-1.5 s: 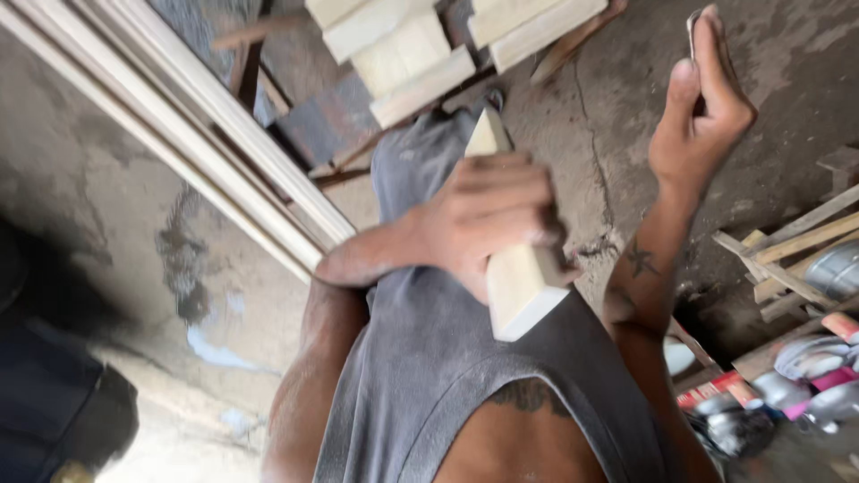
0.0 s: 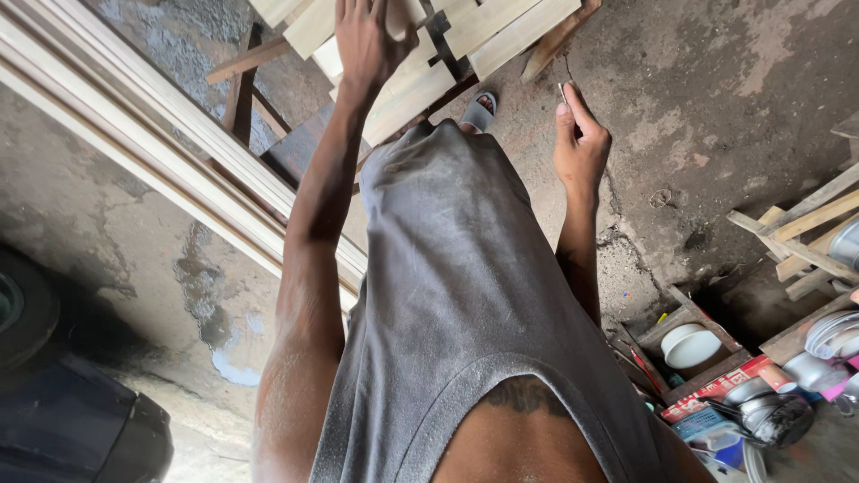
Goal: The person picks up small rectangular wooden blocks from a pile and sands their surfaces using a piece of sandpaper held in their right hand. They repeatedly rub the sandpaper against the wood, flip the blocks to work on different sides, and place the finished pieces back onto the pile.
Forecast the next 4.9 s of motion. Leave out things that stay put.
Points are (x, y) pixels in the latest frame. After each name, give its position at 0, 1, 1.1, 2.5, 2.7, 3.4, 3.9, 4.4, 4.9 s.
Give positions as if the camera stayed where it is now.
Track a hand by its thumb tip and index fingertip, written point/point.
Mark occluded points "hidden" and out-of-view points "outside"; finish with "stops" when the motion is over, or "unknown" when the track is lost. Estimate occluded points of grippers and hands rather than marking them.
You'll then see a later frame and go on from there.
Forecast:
folded sandpaper: (562, 94) (528, 153) (607, 42) (455, 95) (470, 88) (499, 76) (501, 80) (502, 98) (499, 100)
pale wooden block: (362, 34) (485, 176) (484, 185) (335, 75) (297, 54) (329, 27) (370, 34) stops
left hand: (409, 25)/outside (557, 161)/(518, 143) (565, 146)/(520, 145) outside/(300, 16) (233, 12)/outside (322, 29)/(312, 38) (334, 39)/(299, 46) outside outside
right hand: (562, 103)/(569, 82) (554, 185)/(525, 174) (568, 182)/(534, 175) (458, 125)/(448, 93) outside (502, 90)/(503, 65) (513, 97)/(513, 72) (503, 112)/(502, 92) (500, 116)/(498, 97)

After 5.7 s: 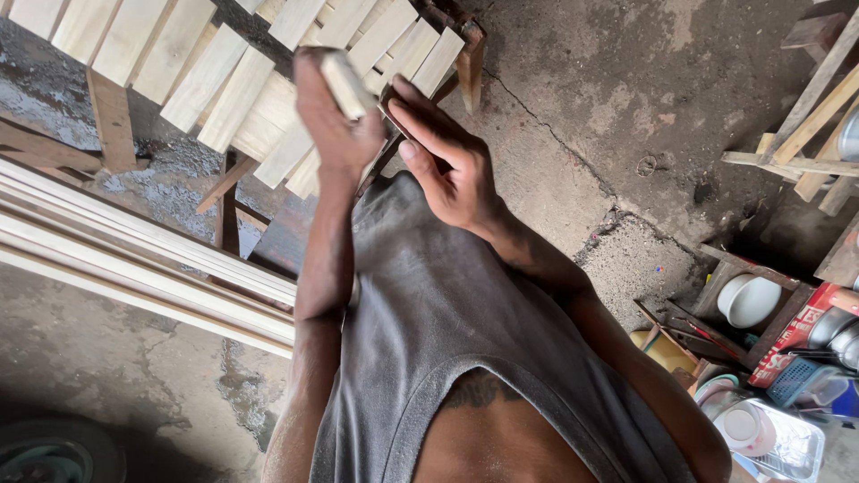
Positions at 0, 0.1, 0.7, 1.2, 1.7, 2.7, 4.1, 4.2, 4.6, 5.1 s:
folded sandpaper: (395, 115) (405, 120) (429, 80) (415, 70) (421, 38) hidden (394, 44) (395, 63) (471, 147) (509, 43)
pale wooden block: (346, 86) (369, 90) (386, 99) (392, 101) (404, 90) (363, 70) (371, 63) (372, 70) (365, 74) (406, 181)
left hand: (366, 87)/(344, 64) (405, 84)/(362, 60) (452, 84)/(418, 79) (440, 90)/(415, 79) (457, 76)/(423, 39) (430, 58)/(417, 33) (437, 42)/(417, 43) (431, 42)/(414, 41) (391, 43)/(379, 51) (463, 145)/(445, 157)
right hand: (412, 146)/(399, 106) (417, 144)/(408, 103) (432, 133)/(438, 73) (411, 122)/(431, 52) (394, 132)/(445, 37) (362, 164)/(404, 38) (374, 168)/(413, 48) (365, 167)/(405, 73) (521, 178)/(484, 109) (493, 92)/(527, 12)

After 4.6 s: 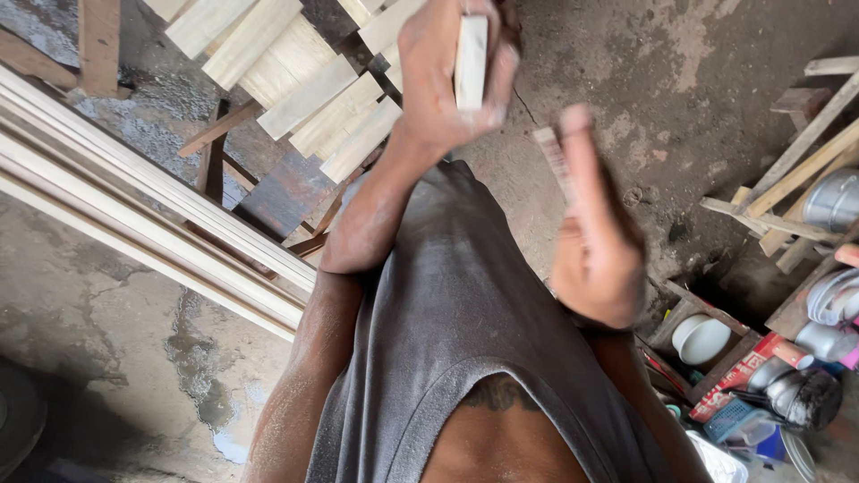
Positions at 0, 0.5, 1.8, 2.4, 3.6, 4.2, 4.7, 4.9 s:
folded sandpaper: (553, 161) (591, 72) (567, 101) (540, 118) (525, 94) (519, 96) (514, 97) (494, 103)
pale wooden block: (467, 62) (491, 178) (478, 74) (490, 76) (453, 83) (449, 82) (451, 87) (441, 88)
left hand: (505, 38)/(490, 43) (563, 157)/(538, 164) (526, 68)/(511, 56) (523, 78)/(513, 64) (516, 53)/(496, 80) (513, 44)/(497, 67) (509, 52)/(500, 70) (481, 35)/(477, 70)
right hand: (587, 203)/(588, 129) (559, 113)/(620, 47) (537, 129)/(586, 75) (501, 172)/(567, 102) (524, 82)/(563, 10) (521, 81)/(544, 17) (502, 91)/(533, 16) (497, 77)/(527, 7)

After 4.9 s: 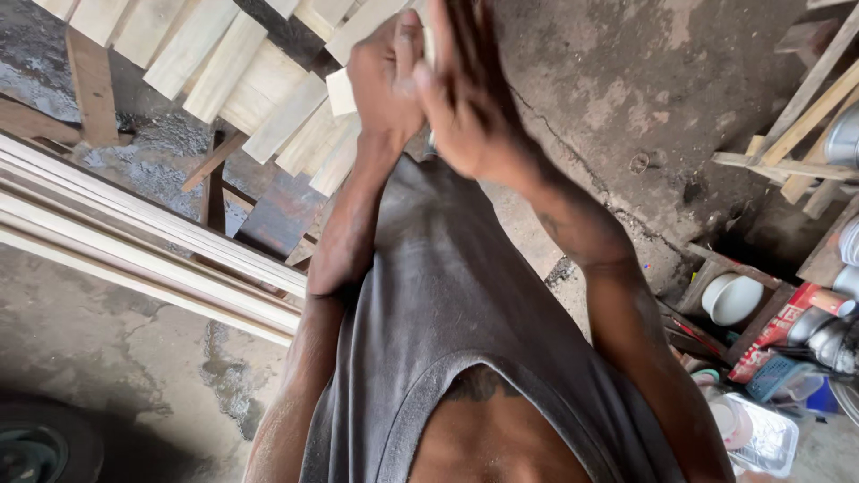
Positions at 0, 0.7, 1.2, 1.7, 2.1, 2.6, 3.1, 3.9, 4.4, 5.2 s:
folded sandpaper: (431, 87) (439, 99) (443, 105) hidden hidden hidden hidden hidden (438, 112) (522, 18)
pale wooden block: (380, 83) (369, 88) (382, 83) (392, 89) (401, 94) (364, 88) (347, 96) (326, 102) (351, 94) (438, 148)
left hand: (404, 21)/(413, 56) (431, 36)/(426, 72) (440, 20)/(436, 55) (430, 15)/(436, 51) (411, 19)/(419, 49) (400, 13)/(415, 45) (417, 24)/(429, 46) (407, 5)/(423, 38) (442, 27)/(441, 55) (435, 151)/(441, 166)
right hand: (425, 61)/outside (437, 95)/(464, 6) (442, 117)/(470, 7) (434, 100)/outside (413, 55)/(421, 2) (403, 84)/outside (414, 64)/outside (405, 99)/outside (432, 94)/outside outside

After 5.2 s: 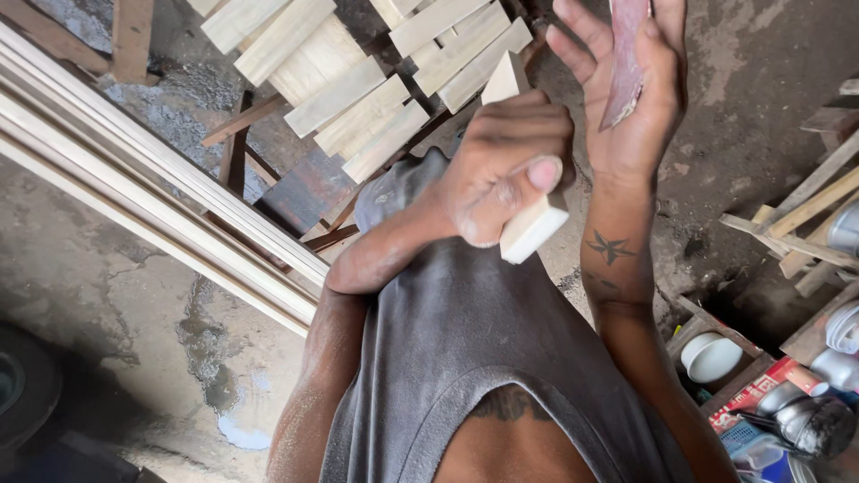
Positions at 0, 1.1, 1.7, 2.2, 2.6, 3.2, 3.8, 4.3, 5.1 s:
folded sandpaper: (625, 60) (558, 123) (549, 116) (544, 102) (515, 62) (524, 22) hidden hidden hidden
pale wooden block: (521, 161) (290, 46) (313, 46) stops
pale wooden block: (285, 38) (285, 38) (285, 38) (338, 42) (413, 47) (440, 28) (444, 19) (416, 21) (442, 43)
left hand: (545, 165)/(525, 180) (343, 20)/(331, 13) unknown
right hand: (648, 34)/outside (563, 110)/(566, 90) (555, 105)/(556, 83) (549, 95)/(550, 66) (503, 104)/(534, 18) (499, 89)/outside (491, 39)/outside (430, 24)/outside (493, 38)/outside

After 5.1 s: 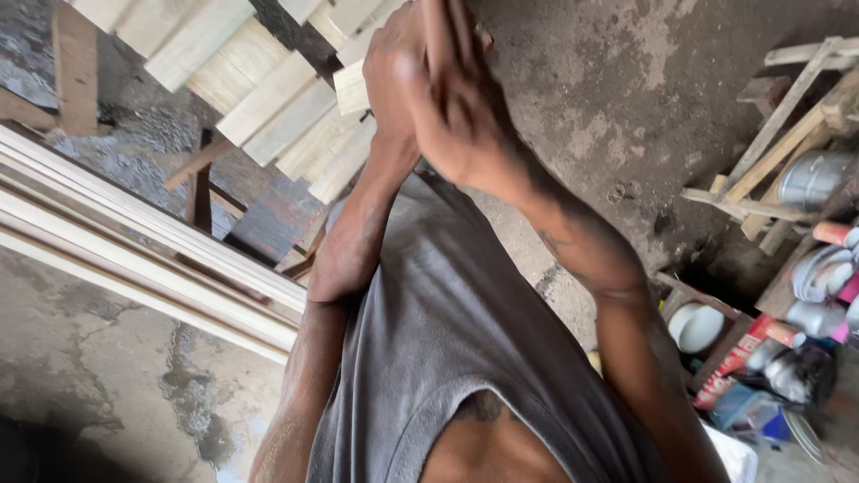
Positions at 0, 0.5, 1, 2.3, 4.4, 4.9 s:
folded sandpaper: hidden hidden hidden (475, 62) (465, 53) (495, 124)
pale wooden block: (378, 81) (382, 69) (382, 66) (382, 61) (348, 16) (385, 54)
left hand: (467, 45)/(441, 27) (471, 41)/(449, 45) (481, 43)/(463, 37) (460, 34)/(456, 17) (278, 1)/outside (295, 19)/(397, 24)
right hand: (418, 80)/(411, 10) (451, 59)/outside (486, 56)/outside (509, 2)/outside (468, 41)/outside (518, 137)/(562, 33)

